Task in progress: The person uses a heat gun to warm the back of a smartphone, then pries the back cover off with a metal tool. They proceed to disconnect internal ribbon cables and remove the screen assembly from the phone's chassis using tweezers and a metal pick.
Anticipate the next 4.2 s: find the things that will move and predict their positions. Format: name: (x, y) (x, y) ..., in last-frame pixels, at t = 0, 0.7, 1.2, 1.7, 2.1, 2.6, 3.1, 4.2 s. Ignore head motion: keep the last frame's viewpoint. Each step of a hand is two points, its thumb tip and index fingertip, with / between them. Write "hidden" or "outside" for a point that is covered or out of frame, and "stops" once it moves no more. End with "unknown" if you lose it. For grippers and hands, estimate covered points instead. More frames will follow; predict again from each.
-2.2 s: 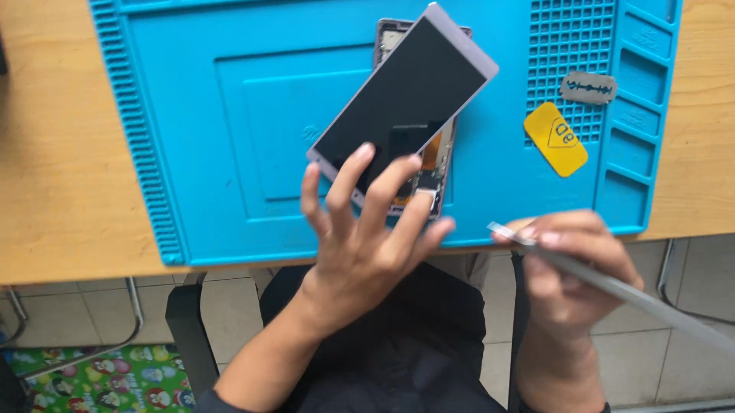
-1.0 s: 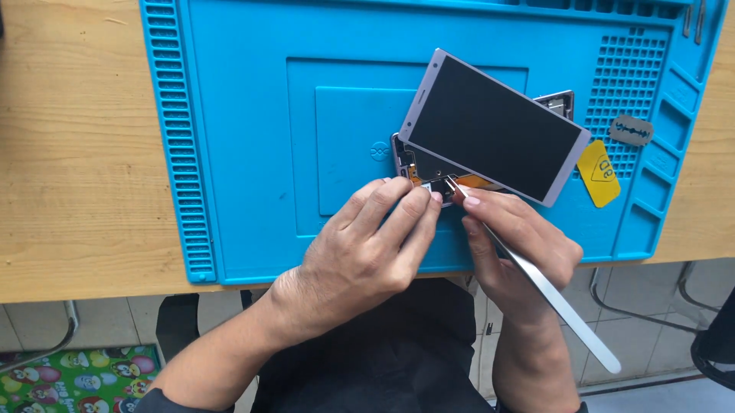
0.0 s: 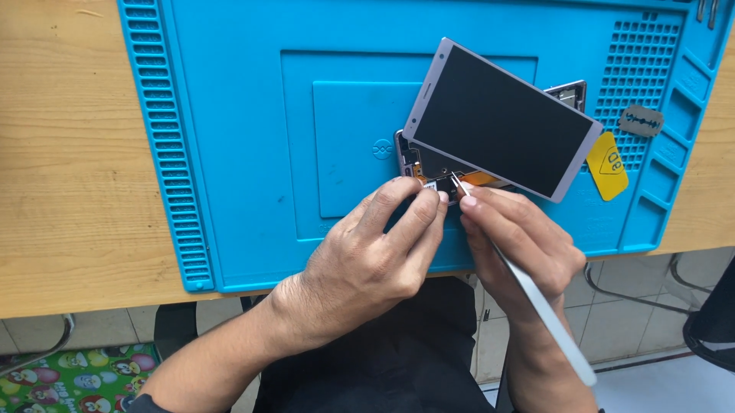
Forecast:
metal tweezers: (525, 281) (507, 282) (520, 283) (520, 279) (503, 278) (488, 271) (579, 315) outside
left hand: (435, 206)/(443, 194) (432, 205)/(442, 196) (432, 206)/(441, 194) (432, 204)/(441, 194) (430, 207)/(442, 197) (432, 211)/(444, 200) (433, 197)/(445, 174) outside
right hand: (463, 216)/(462, 203) (458, 217)/(457, 208) (469, 222)/(470, 213) (464, 215)/(464, 207) (457, 213)/(457, 207) (455, 225)/(454, 210) (539, 264)/(548, 253) outside/(542, 411)

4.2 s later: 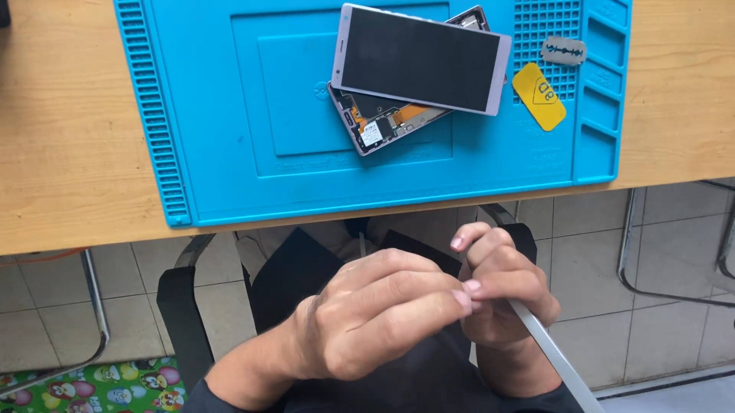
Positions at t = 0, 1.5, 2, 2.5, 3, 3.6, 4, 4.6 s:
metal tweezers: (540, 335) (666, 101) (672, 98) (645, 72) stops
phone screen assembly with lilac bezel: (420, 60) (420, 60) (420, 60) (395, 53) (404, 60) (417, 96) (425, 106) (435, 120)
open phone chassis: (411, 87) (411, 87) (411, 87) (411, 87) (411, 87) (411, 87) (411, 73) (439, 108)
left hand: (446, 316)/(460, 293) outside outside outside (352, 13)/outside (342, 24)/(350, 14) (355, 72)/(354, 51) (375, 190)/(356, 56)
right hand: (471, 302)/(469, 291) (679, 80)/(679, 70) (683, 87)/(677, 88) (403, 134)/(387, 109) (435, 122)/(398, 25) (451, 122)/(403, 60) (448, 116)/(423, 72) (475, 154)/(437, 95)

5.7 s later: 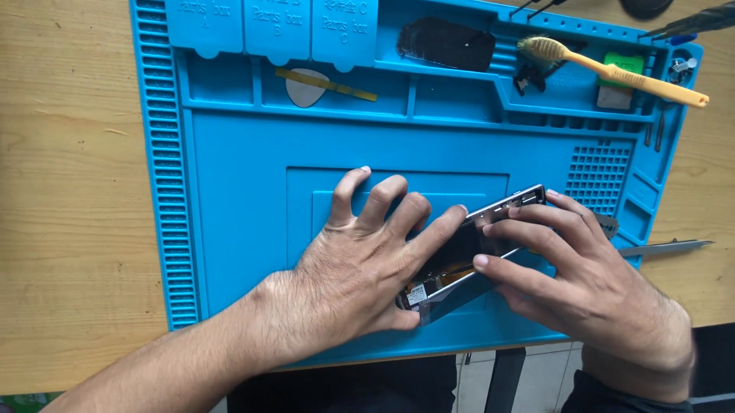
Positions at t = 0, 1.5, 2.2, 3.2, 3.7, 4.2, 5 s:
phone screen assembly with lilac bezel: (477, 283) (479, 293) (480, 292) (479, 293) (478, 294) (479, 293) (494, 264)
left hand: (421, 312)/(452, 211) (436, 305)/(458, 218) (441, 309)/(457, 215) (441, 311)/(458, 215) (439, 312)/(459, 214) (443, 312)/(456, 214) (444, 305)/(463, 185)
right hand: (504, 289)/(482, 262) (499, 293)/(482, 263) (499, 292)/(481, 261) (498, 293)/(481, 260) (498, 293)/(482, 260) (497, 293)/(481, 261) (494, 289)/(514, 219)

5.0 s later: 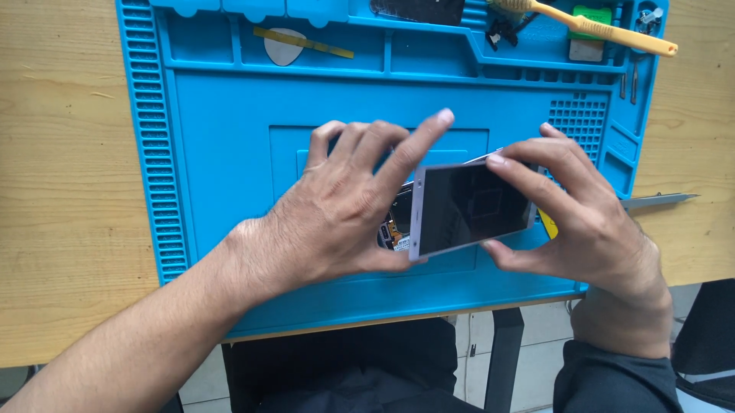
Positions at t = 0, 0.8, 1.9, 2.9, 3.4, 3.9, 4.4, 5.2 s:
phone screen assembly with lilac bezel: (475, 206) (465, 173) (447, 177) (444, 175) (444, 175) (440, 165) (440, 164) (448, 177)
open phone chassis: (454, 204) (453, 223) stops
left hand: (432, 257)/(439, 125) (416, 218)/(431, 107) (421, 208)/(422, 113) (423, 212)/(421, 116) (423, 211)/(423, 117) (436, 198)/(424, 112) (430, 207)/(423, 108) (429, 209)/(427, 114)
right hand: (481, 241)/(493, 163) (445, 236)/(440, 233) (439, 239)/(416, 238) (444, 240)/(418, 237) (433, 240)/(423, 238) (458, 227)/(423, 238) (432, 248)/(422, 231) (444, 251)/(423, 242)

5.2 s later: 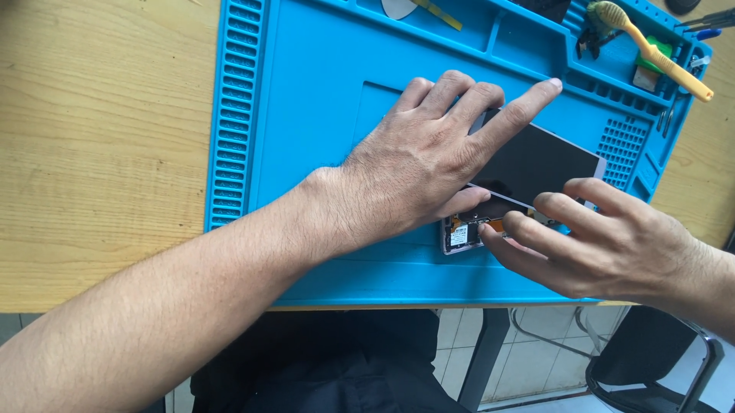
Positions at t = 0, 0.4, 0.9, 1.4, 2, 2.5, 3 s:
phone screen assembly with lilac bezel: (531, 163) (532, 159) (532, 154) (537, 158) (541, 158) (541, 155) (545, 146)
left hand: (484, 195)/(547, 92) (489, 195)/(546, 94) (494, 174)/(547, 93) (483, 194)/(553, 80) (483, 191)/(551, 85) (485, 195)/(551, 87) (505, 189)/(550, 87)
right hand: (504, 237)/(488, 225) (516, 216)/(486, 227) (533, 219)/(473, 227) (516, 223)/(502, 223) (513, 217)/(492, 224) (514, 221)/(493, 226) (525, 223)/(464, 228)

